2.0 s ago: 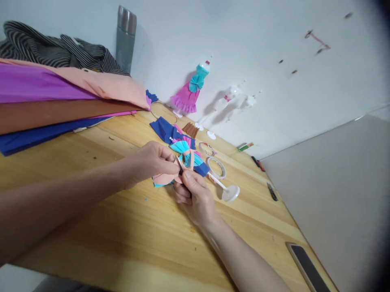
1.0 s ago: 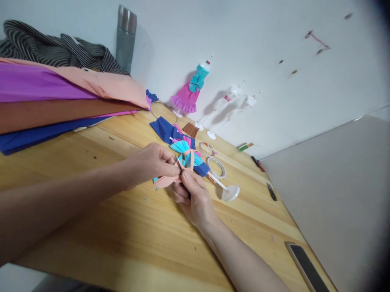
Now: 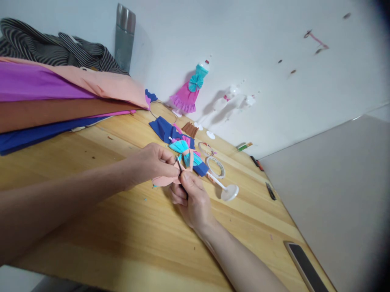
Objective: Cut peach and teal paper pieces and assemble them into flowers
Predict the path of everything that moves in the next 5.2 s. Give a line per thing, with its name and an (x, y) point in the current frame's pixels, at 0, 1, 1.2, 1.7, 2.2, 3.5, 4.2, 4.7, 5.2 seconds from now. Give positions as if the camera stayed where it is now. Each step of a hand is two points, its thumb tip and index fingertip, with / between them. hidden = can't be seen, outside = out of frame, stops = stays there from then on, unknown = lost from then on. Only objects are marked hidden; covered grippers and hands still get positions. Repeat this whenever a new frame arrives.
blue thread snips: (181, 169) (204, 162) (204, 160) (182, 165) (175, 163) (199, 177) (197, 209) stops
peach and teal paper flower cutout: (167, 179) (173, 164) (166, 149) (155, 137) (155, 135) (161, 142) (176, 166) (178, 171) (177, 170)
teal and peach paper offcut: hidden hidden (167, 165) (167, 165) (164, 163) (189, 180) (193, 196) stops
left hand: (177, 173)/(168, 177) (177, 156)/(171, 161) (173, 141)/(164, 149) (161, 129)/(146, 141) (159, 127)/(147, 141) (166, 134)/(153, 147) (179, 158)/(173, 162) (180, 161)/(174, 164) (177, 161)/(175, 166)
right hand: (182, 171)/(180, 187) (189, 163)/(187, 156) (184, 163)/(187, 165) (176, 167)/(180, 173) (166, 167)/(164, 160) (192, 181)/(197, 187) (189, 171)/(183, 157) (175, 174)/(183, 167) (180, 168)/(179, 162)

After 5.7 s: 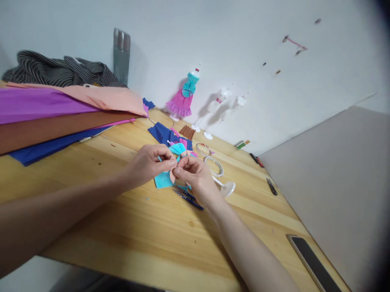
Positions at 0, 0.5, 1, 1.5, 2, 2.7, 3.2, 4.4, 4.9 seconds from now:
peach and teal paper flower cutout: (174, 171) (173, 172) (172, 171) (173, 166) (170, 164) (171, 163) (170, 162) (169, 167) (171, 163)
left hand: (175, 164)/(172, 169) (175, 163)/(173, 169) (176, 164)/(177, 162) (178, 164)/(172, 167) (174, 144)/(174, 164) (175, 149)/(175, 159) (174, 162)/(175, 158) (174, 165)/(172, 166) (171, 145)/(178, 160)

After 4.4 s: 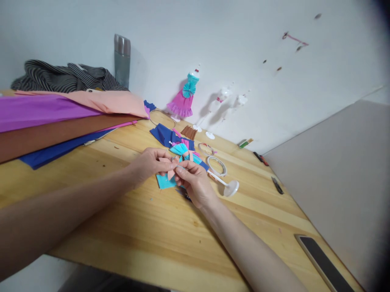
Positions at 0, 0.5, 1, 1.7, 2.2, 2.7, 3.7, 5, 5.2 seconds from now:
blue thread snips: (185, 195) (185, 195) (185, 195) (185, 195) (185, 195) (189, 196) (196, 155) (192, 164) (192, 166)
peach and teal paper flower cutout: (171, 167) (173, 164) (174, 162) (172, 162) (169, 158) (166, 153) (171, 156) stops
left hand: (177, 165)/(174, 167) (173, 145)/(180, 160) (179, 166)/(174, 171) (182, 164)/(175, 167) (178, 160)/(165, 168) (175, 154)/(169, 159) (178, 160)/(166, 166) (176, 162)/(166, 166) (176, 164)/(170, 166)
right hand: (176, 168)/(176, 170) (179, 164)/(180, 169) (180, 163)/(181, 168) (178, 164)/(179, 171) (183, 159)/(179, 166) (199, 204)/(196, 196) (201, 157)/(191, 170) (192, 168)/(197, 178) (192, 171)/(198, 179)

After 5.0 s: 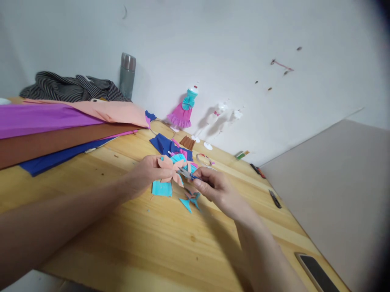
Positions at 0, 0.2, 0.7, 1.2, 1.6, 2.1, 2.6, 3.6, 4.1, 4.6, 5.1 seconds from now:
blue thread snips: (190, 176) (190, 178) (210, 173) (202, 171) (197, 174) (195, 175) (194, 176) (181, 188) (184, 186) (189, 179) (193, 173)
peach and teal paper flower cutout: (171, 170) (172, 169) (171, 169) (171, 170) (172, 172) (172, 171) (173, 173) (163, 156) (166, 159) (169, 167) (171, 171)
left hand: (175, 173)/(165, 176) (175, 175)/(169, 177) (179, 171)/(166, 178) (177, 174)/(165, 179) (178, 174)/(165, 180) (177, 175)/(166, 179) (177, 178)/(169, 180) (168, 160)/(166, 165) (172, 162)/(168, 165) (174, 170)/(162, 174) (177, 172)/(166, 179)
right hand: (190, 180)/(195, 189) (190, 183)/(196, 191) (188, 182)/(191, 183) (181, 178)/(186, 179) (182, 175)/(189, 187) (178, 179)/(183, 183) (178, 180)/(186, 188) (186, 175)/(177, 199) (190, 175)/(179, 197) unknown

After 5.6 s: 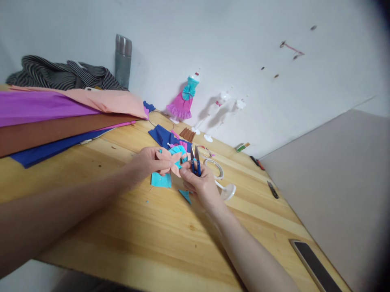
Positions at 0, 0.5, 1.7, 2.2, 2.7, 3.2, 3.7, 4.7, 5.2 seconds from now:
blue thread snips: (196, 162) (193, 163) (189, 162) (190, 165) (189, 162) (189, 166) (188, 166) (189, 164) (197, 164)
peach and teal paper flower cutout: (169, 161) (169, 161) (170, 165) (170, 165) (170, 165) (170, 165) (169, 164) (170, 164) (171, 171)
left hand: (173, 165)/(164, 169) (173, 166)/(163, 168) (178, 166)/(165, 170) (176, 167)/(167, 173) (173, 167)/(164, 170) (171, 168)/(164, 170) (170, 167)/(165, 169) (171, 168)/(167, 171) (175, 174)/(167, 176)
right hand: (179, 167)/(184, 173) (179, 167)/(186, 177) (179, 168)/(188, 179) (176, 172)/(182, 178) (182, 166)/(192, 177) (172, 175)/(187, 180) (174, 175)/(183, 178) (176, 174)/(182, 174) (178, 169)/(180, 172)

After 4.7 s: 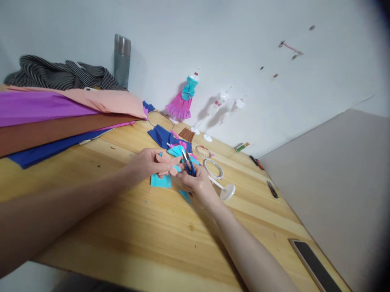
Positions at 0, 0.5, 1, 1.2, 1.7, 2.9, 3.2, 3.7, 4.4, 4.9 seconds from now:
blue thread snips: (189, 164) (197, 164) (197, 162) (196, 162) (195, 162) (196, 161) (195, 161) (195, 161) (189, 166) (194, 164)
peach and teal paper flower cutout: (169, 164) (171, 171) (171, 171) (170, 171) (170, 171) (171, 173) (171, 172) (171, 172) (170, 174) (174, 169)
left hand: (171, 168)/(166, 171) (175, 174)/(167, 176) (174, 175)/(165, 177) (174, 173)/(164, 176) (175, 175)/(165, 177) (174, 176)/(165, 179) (175, 175)/(163, 179) (175, 174)/(163, 179) (173, 178)/(168, 182) (178, 169)/(175, 177)
right hand: (175, 174)/(181, 174) (178, 169)/(179, 172) (181, 167)/(184, 174) (180, 168)/(184, 174) (178, 169)/(182, 174) (182, 166)/(185, 174) (182, 166)/(189, 173) (183, 165)/(190, 173) (174, 171)/(179, 177) (178, 166)/(180, 173)

